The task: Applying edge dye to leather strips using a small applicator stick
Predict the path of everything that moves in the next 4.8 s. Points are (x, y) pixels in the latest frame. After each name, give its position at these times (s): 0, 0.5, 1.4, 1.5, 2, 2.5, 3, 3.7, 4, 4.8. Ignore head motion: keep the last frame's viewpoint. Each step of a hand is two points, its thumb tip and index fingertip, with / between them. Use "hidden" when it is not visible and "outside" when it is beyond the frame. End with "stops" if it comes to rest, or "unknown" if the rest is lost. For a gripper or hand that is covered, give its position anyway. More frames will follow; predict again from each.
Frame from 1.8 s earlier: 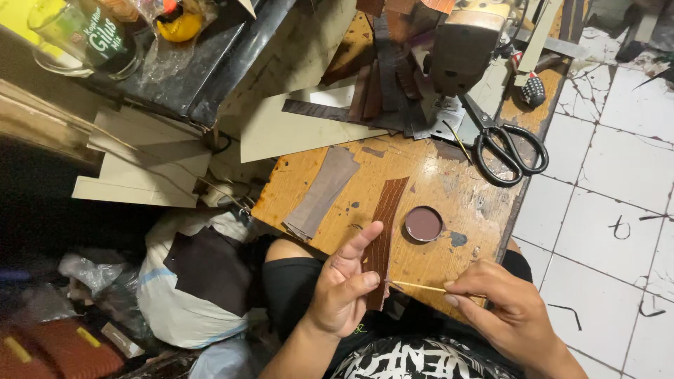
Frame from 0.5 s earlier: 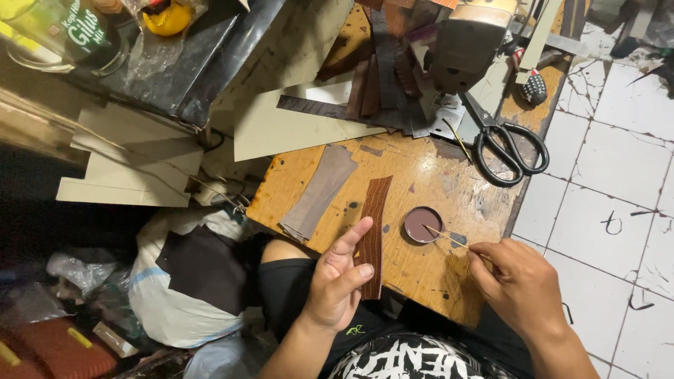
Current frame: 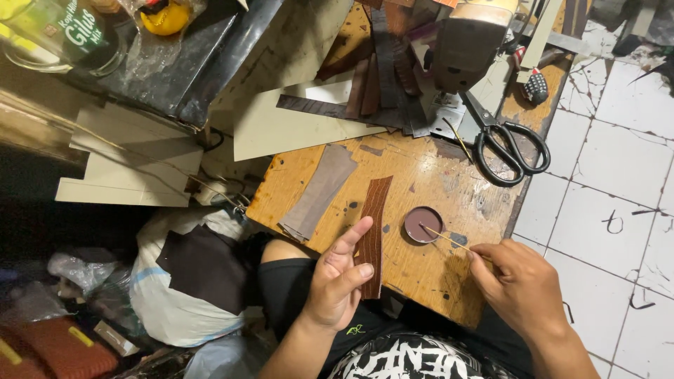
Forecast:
brown textured leather strip: (371, 239) (376, 245) (377, 253) (377, 253) (376, 246) (373, 244) (365, 240) (365, 239) (367, 239) (373, 243)
thin wooden applicator stick: (452, 240) (444, 271) (433, 279) (433, 277) (429, 301) (429, 296) (462, 240) (455, 243) (456, 245) (431, 285)
left hand: (369, 270)/(367, 223) (371, 280)/(376, 226) (371, 294)/(378, 232) (371, 293)/(378, 233) (371, 283)/(376, 227) (370, 281)/(370, 226) (365, 275)/(362, 223) (364, 271)/(361, 221) (366, 271)/(363, 223) (371, 277)/(373, 224)
right hand: (471, 256)/(472, 254) (474, 284)/(468, 276) (454, 293)/(451, 284) (454, 289)/(451, 281) (450, 308)/(446, 302) (451, 305)/(449, 298) (481, 256)/(479, 252) (474, 258)/(474, 256) (477, 262)/(476, 260) (456, 299)/(450, 289)

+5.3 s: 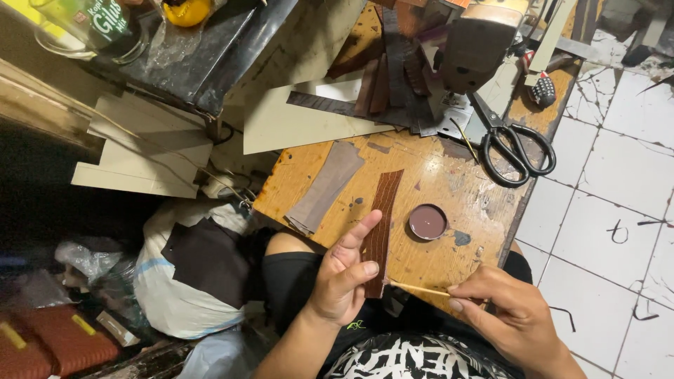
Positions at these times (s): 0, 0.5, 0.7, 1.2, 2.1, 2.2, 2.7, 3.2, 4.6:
brown textured leather strip: (379, 234) (379, 237) (385, 246) (399, 281) (381, 283) (377, 272) (378, 253) (379, 254) (386, 282)
thin wooden applicator stick: (433, 292) (432, 298) (441, 278) (451, 301) (476, 259) (471, 255) (457, 237) (454, 236) (439, 291)
left hand: (375, 268)/(378, 216) (376, 272)/(376, 220) (380, 281)/(381, 226) (396, 320)/(398, 254) (377, 290)/(374, 257) (376, 284)/(370, 248) (370, 255)/(372, 227) (370, 253)/(371, 223) (383, 277)/(390, 232)
right hand: (454, 303)/(451, 295) (457, 309)/(455, 300) (461, 291)/(457, 285) (470, 315)/(468, 308) (497, 283)/(493, 272) (487, 273)/(485, 267) (473, 251)/(474, 251) (468, 250)/(469, 249) (461, 303)/(455, 295)

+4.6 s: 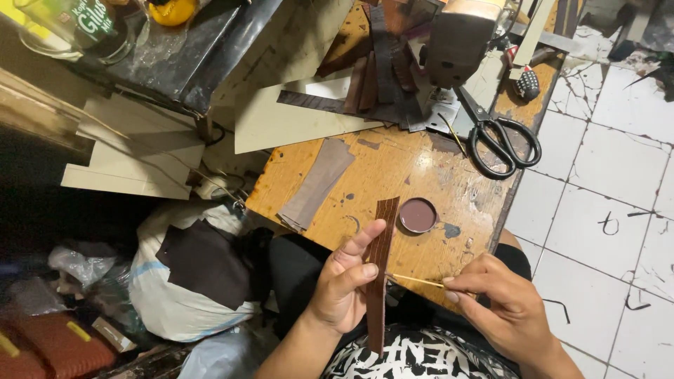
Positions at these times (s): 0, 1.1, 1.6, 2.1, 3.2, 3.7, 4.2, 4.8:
thin wooden applicator stick: (430, 282) (423, 276) (417, 285) (419, 272) (442, 230) (444, 235) (430, 264) (425, 273)
left hand: (375, 270)/(382, 226) (369, 269)/(377, 225) (364, 267)/(374, 224) (365, 269)/(374, 224) (367, 254)/(369, 223) (368, 255)/(371, 221) (369, 262)/(378, 223) (368, 265)/(377, 224)
right hand: (451, 293)/(445, 285) (443, 284)/(440, 283) (437, 292)/(433, 289) (433, 280)/(433, 280) (461, 244)/(462, 241) (461, 249)/(461, 250) (451, 277)/(447, 269) (441, 283)/(440, 276)

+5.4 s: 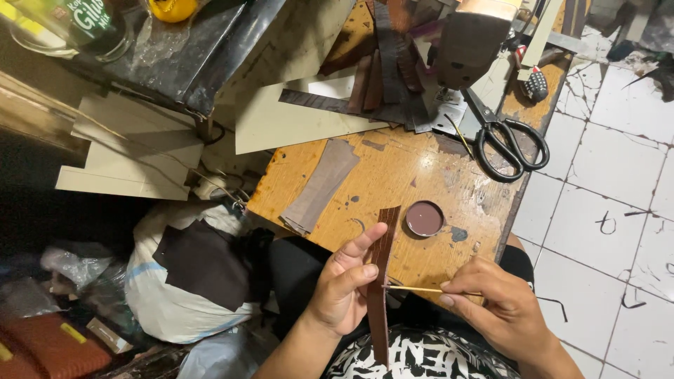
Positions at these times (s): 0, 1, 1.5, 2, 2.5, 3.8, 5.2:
thin wooden applicator stick: (431, 290) (456, 233) (458, 236) (459, 243) (440, 264) (433, 275) (459, 239)
right hand: (446, 299)/(444, 290) (472, 251)/(474, 246) (472, 251)/(472, 247) (481, 260)/(479, 261) (465, 280)/(460, 272) (448, 288)/(446, 281) (478, 253)/(476, 254)

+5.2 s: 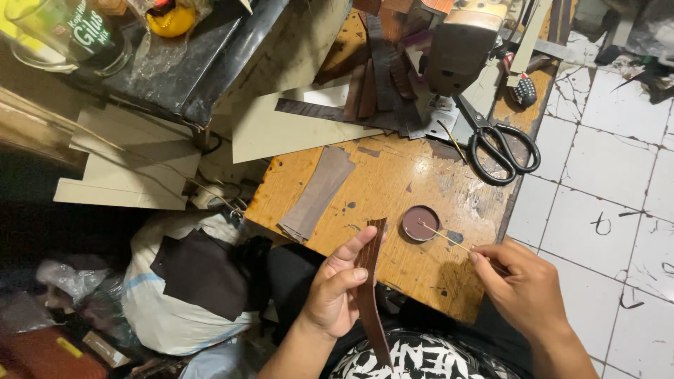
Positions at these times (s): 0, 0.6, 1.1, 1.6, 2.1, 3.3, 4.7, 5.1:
brown textured leather strip: (366, 292) (370, 301) (369, 301) (368, 303) (369, 304) (371, 287) (348, 259) (348, 263)
thin wooden applicator stick: (455, 242) (439, 256) (437, 269) (437, 253) (440, 249) (425, 305) (454, 240) (451, 242)
left hand: (365, 274)/(372, 232) (370, 282)/(382, 236) (369, 283)/(382, 236) (369, 285)/(381, 238) (370, 287)/(383, 240) (367, 269)/(370, 221) (339, 253)/(318, 224) (336, 250)/(339, 242)
right hand: (475, 256)/(472, 256) (462, 273)/(458, 264) (454, 283)/(451, 272) (456, 271)/(456, 263) (458, 268)/(457, 263) (443, 307)/(439, 300) (473, 257)/(475, 255) (470, 259)/(471, 255)

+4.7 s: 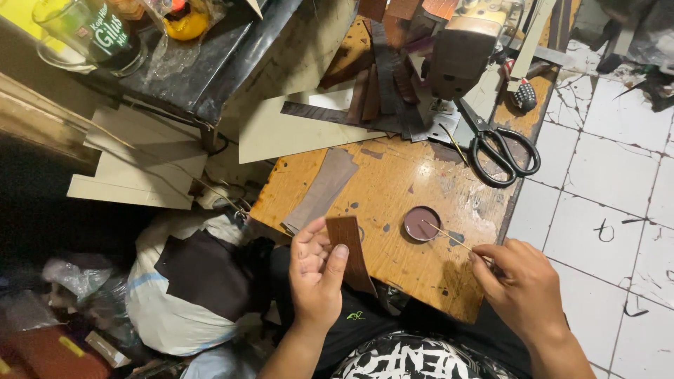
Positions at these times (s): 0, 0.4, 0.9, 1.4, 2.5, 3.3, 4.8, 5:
brown textured leather strip: (351, 256) (351, 261) (354, 259) (357, 272) (372, 285) (371, 288) (370, 291) (368, 285)
thin wooden applicator stick: (455, 240) (452, 242) (452, 242) (455, 246) (432, 291) (430, 288) (446, 250) (461, 240)
left hand: (342, 250)/(322, 222) (338, 247)/(341, 240) (342, 242)/(354, 244) (352, 243)/(365, 252) (374, 258)/(382, 272) (374, 262)/(381, 277) stops
right hand: (473, 256)/(475, 255) (470, 258)/(471, 254) (469, 257)/(471, 255) (480, 262)/(478, 261) (453, 302)/(451, 295) (451, 298)/(454, 294) (464, 267)/(462, 264) (476, 253)/(479, 251)

